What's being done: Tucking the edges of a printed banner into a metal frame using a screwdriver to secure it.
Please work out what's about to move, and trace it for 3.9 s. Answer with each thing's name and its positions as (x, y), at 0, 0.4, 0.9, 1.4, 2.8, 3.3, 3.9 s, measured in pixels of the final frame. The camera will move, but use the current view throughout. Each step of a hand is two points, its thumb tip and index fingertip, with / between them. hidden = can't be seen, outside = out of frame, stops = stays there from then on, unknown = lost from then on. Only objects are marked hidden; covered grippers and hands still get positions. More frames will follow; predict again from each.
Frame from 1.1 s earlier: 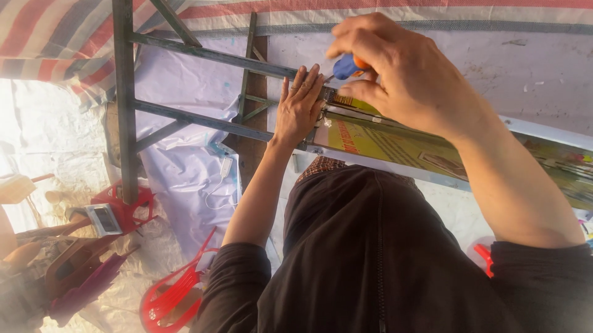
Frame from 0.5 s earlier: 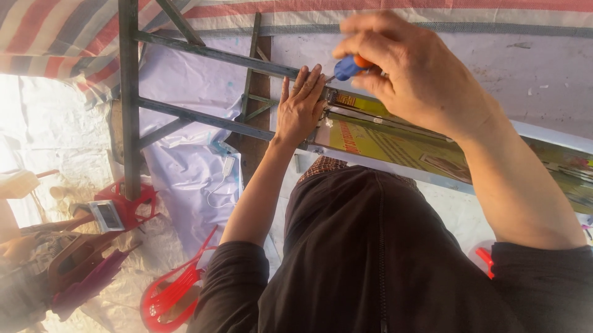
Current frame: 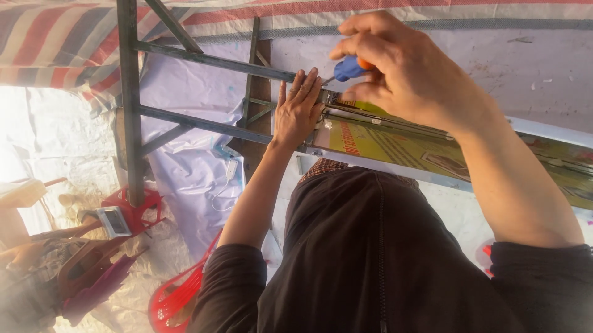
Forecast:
blue and orange screwdriver: (350, 68) (351, 68) (343, 78) (348, 76) (346, 85) (343, 83) (343, 80)
left hand: (320, 102)/(321, 79) (320, 104)/(320, 79) (320, 103)/(320, 78) (320, 104)/(320, 79) (315, 100)/(311, 92) (317, 93)/(314, 87) (322, 103)/(316, 92)
right hand: (345, 98)/(341, 56) (345, 82)/(351, 57) (342, 93)/(343, 69) (343, 93)/(345, 66) (348, 98)/(337, 74) (340, 94)/(339, 72) (341, 92)/(335, 67)

